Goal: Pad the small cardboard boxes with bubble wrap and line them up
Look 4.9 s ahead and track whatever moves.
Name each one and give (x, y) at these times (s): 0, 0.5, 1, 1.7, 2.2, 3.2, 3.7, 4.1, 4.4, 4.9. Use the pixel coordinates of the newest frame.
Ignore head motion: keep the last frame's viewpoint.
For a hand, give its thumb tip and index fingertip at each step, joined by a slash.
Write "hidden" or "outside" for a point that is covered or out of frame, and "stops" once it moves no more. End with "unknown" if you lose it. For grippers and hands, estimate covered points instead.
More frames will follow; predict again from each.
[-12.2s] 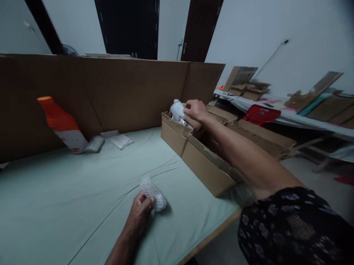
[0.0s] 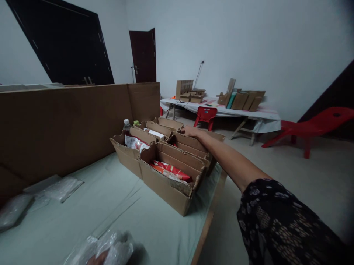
small cardboard box with red snack packets: (173, 177) (173, 177) (173, 177) (173, 177) (173, 177) (173, 177) (173, 177) (171, 176) (161, 189) hidden
bunch of bubble wrap sheets: hidden hidden (96, 261) outside outside outside stops
bubble wrap piece: hidden hidden (177, 112) outside hidden hidden hidden hidden hidden hidden

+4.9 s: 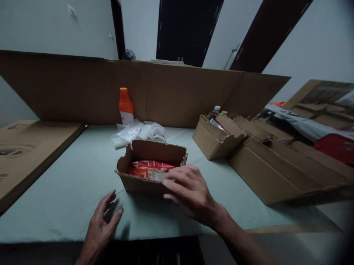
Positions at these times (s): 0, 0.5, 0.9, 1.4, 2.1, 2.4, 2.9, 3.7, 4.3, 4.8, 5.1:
small cardboard box with red snack packets: (152, 169) (151, 169) (143, 154) (143, 160) (138, 153) (141, 152) stops
bubble wrap sheet: hidden hidden hidden (161, 132) (196, 156) (195, 193) (185, 201) (178, 189) (177, 194) (171, 198) (165, 203)
left hand: (119, 206)/(113, 192) (131, 186)/(127, 177) (128, 169)/(124, 163) (126, 177)/(124, 178) (127, 172)/(123, 170) (126, 189)/(113, 173) (167, 213)/(178, 205) (169, 211)/(173, 197) (171, 209)/(173, 200) (166, 201)/(166, 194) (158, 205)/(150, 191)
right hand: (171, 190)/(167, 183) (181, 188)/(173, 176) (169, 167)/(164, 159) (161, 127)/(159, 123) (197, 153)/(199, 155) (197, 183)/(197, 183) (188, 193)/(184, 188) (185, 212)/(179, 208) (185, 215)/(180, 208) (181, 215)/(176, 206) (175, 208)/(171, 205)

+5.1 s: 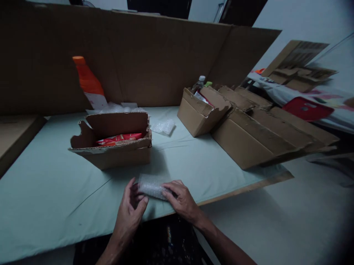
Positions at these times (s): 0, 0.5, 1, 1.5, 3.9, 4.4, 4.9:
small cardboard box with red snack packets: (113, 141) (113, 141) (113, 139) (103, 138) (1, 176) outside outside
bubble wrap sheet: (152, 188) (158, 195) (183, 144) (115, 148) hidden hidden hidden
left hand: (144, 193)/(136, 179) (146, 192)/(145, 176) (103, 161)/(107, 153) (102, 168)/(108, 162) unknown
right hand: (162, 191)/(158, 188) (162, 195)/(162, 197) (184, 147)/(183, 143) (124, 145)/(124, 148) (106, 166)/(98, 156) (84, 171)/(72, 162) (85, 168)/(74, 165)

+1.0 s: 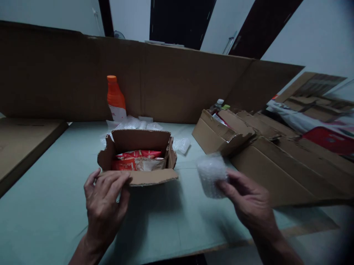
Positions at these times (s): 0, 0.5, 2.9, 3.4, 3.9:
small cardboard box with red snack packets: (138, 160) (131, 160) (37, 200) outside (15, 108)
bubble wrap sheet: (212, 175) (134, 166) hidden hidden hidden
left hand: (124, 182)/(130, 174) (122, 190)/(130, 184) unknown
right hand: (215, 180)/(211, 174) (144, 165)/(143, 167) (121, 185)/(114, 172) (95, 185)/(86, 173) (96, 182)/(87, 178)

